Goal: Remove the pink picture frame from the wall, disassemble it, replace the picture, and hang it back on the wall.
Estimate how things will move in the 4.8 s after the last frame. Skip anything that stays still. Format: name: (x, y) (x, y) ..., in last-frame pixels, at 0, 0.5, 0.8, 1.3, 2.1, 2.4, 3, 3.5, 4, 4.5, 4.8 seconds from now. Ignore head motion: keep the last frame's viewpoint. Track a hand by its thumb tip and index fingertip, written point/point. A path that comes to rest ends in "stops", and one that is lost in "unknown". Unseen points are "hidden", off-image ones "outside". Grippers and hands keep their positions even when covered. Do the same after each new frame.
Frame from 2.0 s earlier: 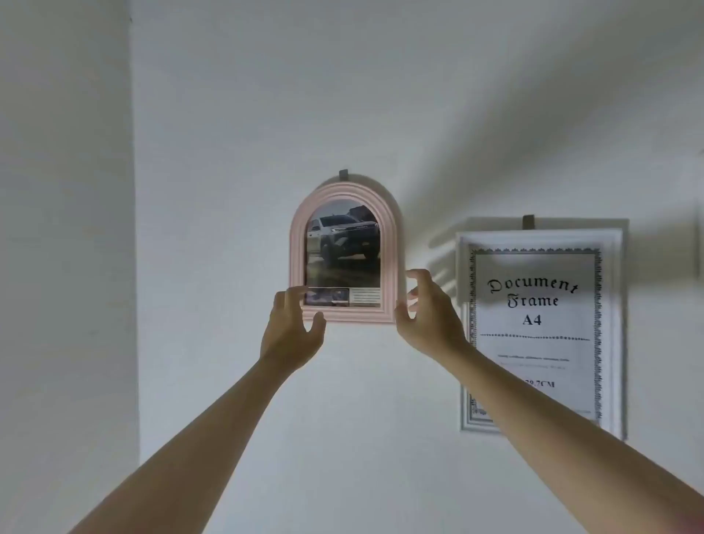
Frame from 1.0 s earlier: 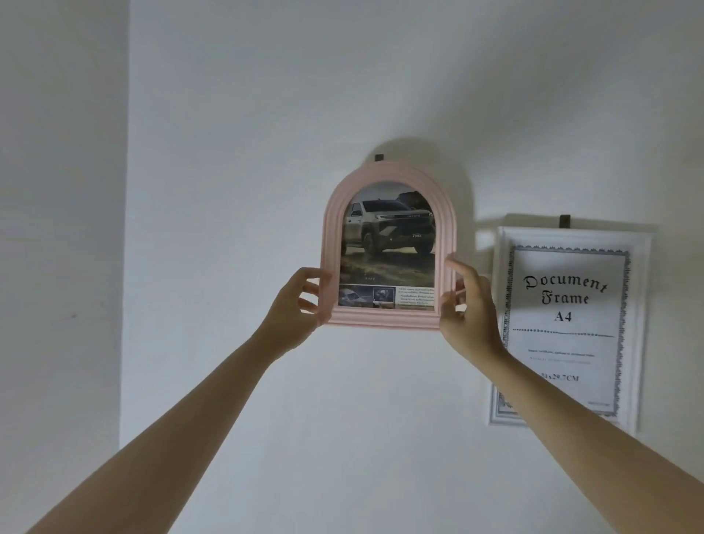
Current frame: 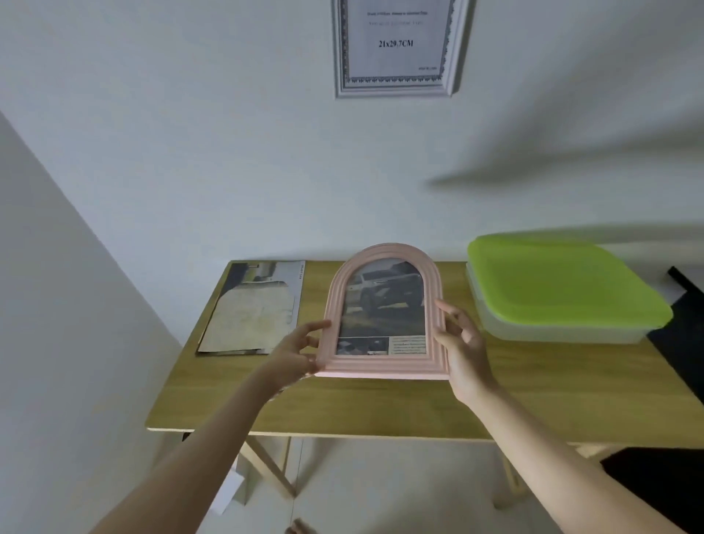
pink arched picture frame: (384, 312) (376, 307) (374, 299) (349, 311) (392, 340) (384, 351) stops
brown arched backing board: hidden hidden hidden (382, 305) (392, 340) (384, 351) (383, 347) (383, 350) (384, 349) (386, 347) (386, 343)
left hand: (313, 374)/(332, 329) (379, 296)/(383, 272) (395, 265)/(402, 251) (348, 274)/(351, 259) (357, 367)/(343, 330) (353, 371)/(341, 343) (361, 380)/(340, 340) (354, 410)/(339, 345) (355, 405)/(339, 344) (354, 406)/(342, 336) (354, 406)/(347, 341)
right hand: (433, 333)/(432, 303) (403, 327)/(397, 298) (387, 321)/(382, 286) (406, 307)/(407, 280) (429, 344)/(435, 321) (416, 355)/(427, 338) (411, 338)/(419, 324) (382, 310)/(382, 298) (374, 313)/(381, 300) (379, 309)/(385, 294) (380, 305)/(385, 292)

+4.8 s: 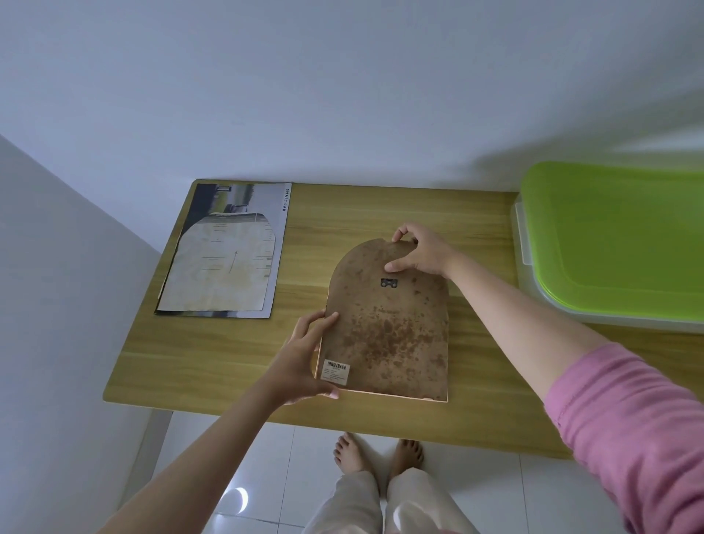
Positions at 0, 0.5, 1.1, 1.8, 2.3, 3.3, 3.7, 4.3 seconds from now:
pink arched picture frame: (384, 325) (381, 325) (327, 312) stops
brown arched backing board: (387, 319) (383, 321) (327, 311) (430, 311) (461, 330) stops
left hand: (340, 398)/(337, 313) (339, 399)/(336, 313) (282, 385)/(279, 303) (383, 363)/(375, 299) (427, 380)/(410, 324) (300, 362)/(274, 339) (306, 365)/(278, 343) (306, 365)/(279, 347)
right hand: (384, 266)/(393, 244) (430, 332)/(438, 316) (368, 342)/(377, 312) (475, 346)/(483, 309) (506, 362)/(510, 327) (367, 304)/(366, 278) (348, 307)/(361, 281) (355, 321)/(371, 284)

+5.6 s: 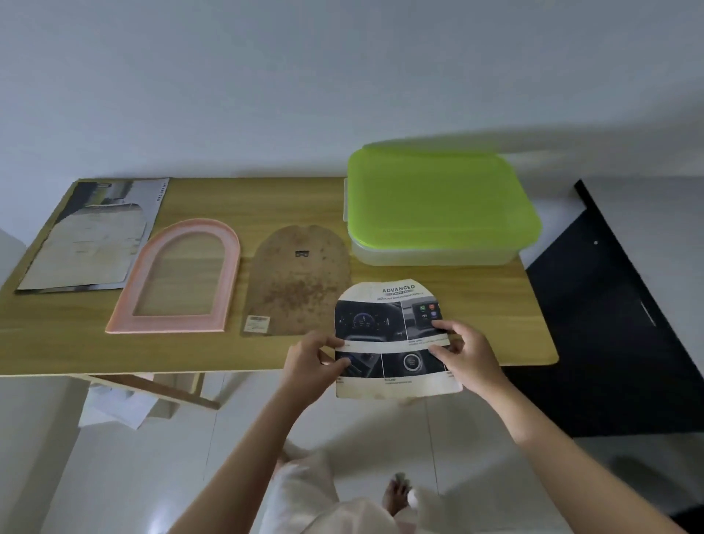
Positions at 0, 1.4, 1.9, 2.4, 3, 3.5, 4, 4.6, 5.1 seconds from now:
arched silver truck picture with dashboard photos on its back: (393, 339) (438, 319) stops
arched dark truck picture with cream back: (88, 247) (88, 247) (88, 247) (88, 247) (88, 247) (85, 248) (77, 243) (62, 230) (99, 232)
left hand: (345, 360)/(343, 348) (296, 297)/(296, 288) (64, 281)/(65, 272) (61, 282)/(40, 270) (64, 282)/(40, 269) (64, 280)/(40, 269) (64, 281)/(40, 270) (51, 272)/(33, 263) (52, 266)/(56, 247)
right hand: (430, 350)/(430, 326) (368, 277)/(371, 267) (140, 251)/(144, 241) (109, 232)/(129, 209) (110, 247)/(126, 218) (101, 254)/(125, 217) (97, 248)/(110, 216) (93, 234)/(83, 216) (150, 236)/(136, 215)

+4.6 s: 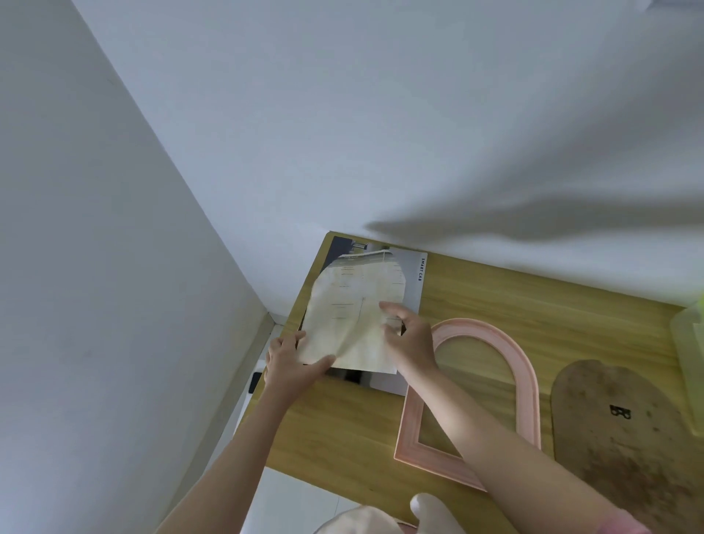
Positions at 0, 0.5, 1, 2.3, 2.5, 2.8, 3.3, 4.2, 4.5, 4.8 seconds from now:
brown arched backing board: (631, 454) (631, 454) (631, 454) (631, 454) (631, 454) (631, 454) (631, 466) (476, 408) (472, 398) (469, 399)
arched dark truck picture with cream back: (352, 312) (432, 352) (477, 412) (477, 411) (480, 413) (480, 413) (480, 413) hidden hidden hidden
left hand: (333, 356)/(306, 332) (371, 376)/(374, 351) (424, 428)/(422, 396) (431, 428)/(428, 404) (506, 453)/(502, 435) (600, 498)/(583, 471) (594, 516)/(572, 465) (429, 446)/(422, 410) (422, 430)/(416, 398) (418, 435)/(416, 400)
right hand: (390, 330)/(380, 304) (483, 369)/(478, 342) (524, 448)/(532, 420) (532, 447)/(548, 418) (600, 483)/(609, 456) (667, 524)/(692, 490) (680, 528)/(699, 483) (505, 457)/(532, 422) (495, 446)/(523, 418) (494, 453)/(518, 420)

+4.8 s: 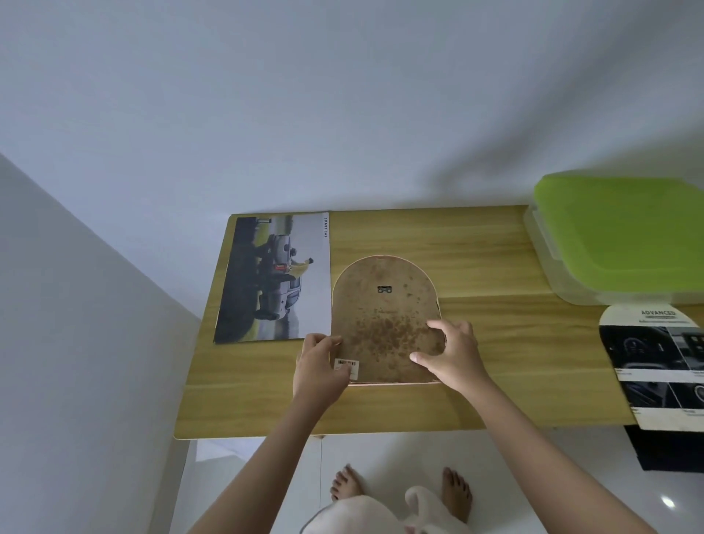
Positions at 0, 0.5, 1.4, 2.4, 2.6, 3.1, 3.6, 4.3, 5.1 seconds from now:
pink arched picture frame: (386, 322) (390, 322) (389, 324) (390, 323) (393, 321) (407, 248) (418, 211) (408, 135) outside
brown arched backing board: (386, 322) (389, 322) (388, 324) (390, 323) (392, 321) (409, 247) (434, 197) hidden hidden
arched dark truck picture with cream back: hidden hidden hidden hidden hidden hidden hidden (407, 128) outside
left hand: (347, 362)/(341, 335) (338, 360)/(340, 338) (343, 371)/(340, 350) (343, 370)/(339, 344) (342, 366)/(339, 339) (351, 308)/(348, 268) (392, 279)/(387, 236) (318, 188)/(320, 152) outside
right hand: (411, 354)/(426, 323) (424, 364)/(430, 327) (431, 369)/(436, 332) (418, 371)/(424, 288) (402, 350)/(430, 293) (417, 281)/(458, 238) (401, 179)/(458, 116) (507, 130)/(518, 64) outside

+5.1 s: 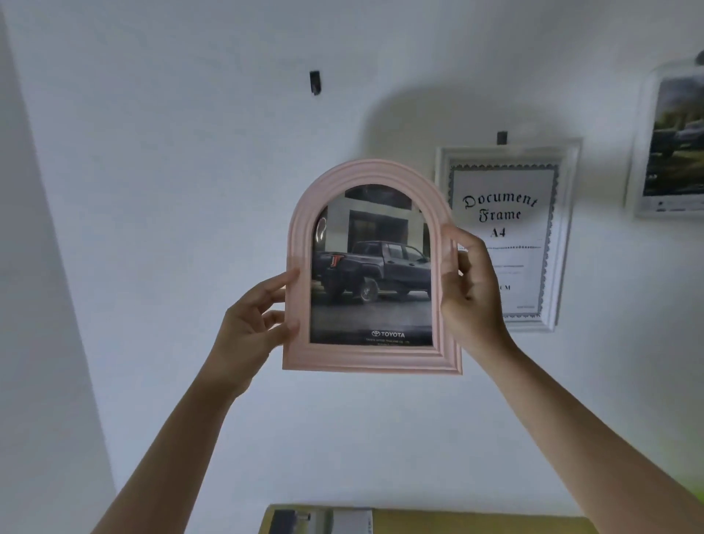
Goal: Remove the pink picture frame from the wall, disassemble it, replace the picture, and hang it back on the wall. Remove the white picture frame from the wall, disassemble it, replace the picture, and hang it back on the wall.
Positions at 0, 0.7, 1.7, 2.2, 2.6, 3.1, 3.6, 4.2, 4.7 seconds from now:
pink arched picture frame: (372, 270) (322, 175) (322, 177) (321, 175) (321, 175) (321, 175) (321, 175) (321, 175) hidden
arched dark truck picture with cream back: (372, 268) (322, 173) (322, 176) (319, 183) (319, 183) (319, 183) (319, 183) (319, 183) hidden
white rectangular document frame: (503, 238) (503, 238) (503, 238) (503, 238) (503, 238) (502, 245) (508, 241) (509, 523) outside
left hand: (301, 324)/(300, 273) (274, 211)/(267, 171) (281, 216)/(271, 180) (335, 233)/(320, 197) (439, 258)/(427, 224) (445, 261)/(449, 244) (441, 260)/(454, 235) outside/(410, 498) outside
right hand: (447, 264)/(440, 234) (369, 168)/(367, 139) (366, 196)/(366, 161) (390, 225)/(398, 187) (521, 249)/(531, 217) (551, 262)/(554, 232) (570, 252)/(573, 224) (593, 510)/(573, 465) outside

